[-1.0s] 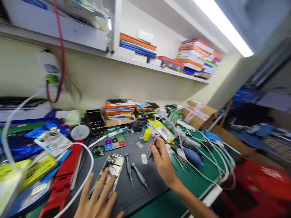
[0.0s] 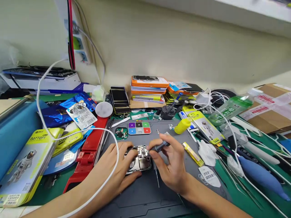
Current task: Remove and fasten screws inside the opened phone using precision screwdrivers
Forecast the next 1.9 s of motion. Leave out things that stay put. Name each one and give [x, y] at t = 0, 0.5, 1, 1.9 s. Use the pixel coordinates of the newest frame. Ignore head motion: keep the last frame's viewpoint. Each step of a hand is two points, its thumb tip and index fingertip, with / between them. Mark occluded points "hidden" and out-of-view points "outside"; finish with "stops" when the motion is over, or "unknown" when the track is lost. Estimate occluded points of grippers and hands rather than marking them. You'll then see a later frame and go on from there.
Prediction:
opened smartphone: [135, 160] [125, 153] [125, 157] [124, 157]
blue-gray precision screwdriver: [159, 147] [147, 151] [142, 157] [151, 151]
left hand: [135, 167]/[136, 156] [131, 166]/[135, 155] [132, 169]/[136, 155] [133, 158]/[134, 160]
right hand: [154, 152]/[161, 136] [145, 157]/[148, 143] [140, 164]/[140, 150] [151, 157]/[153, 141]

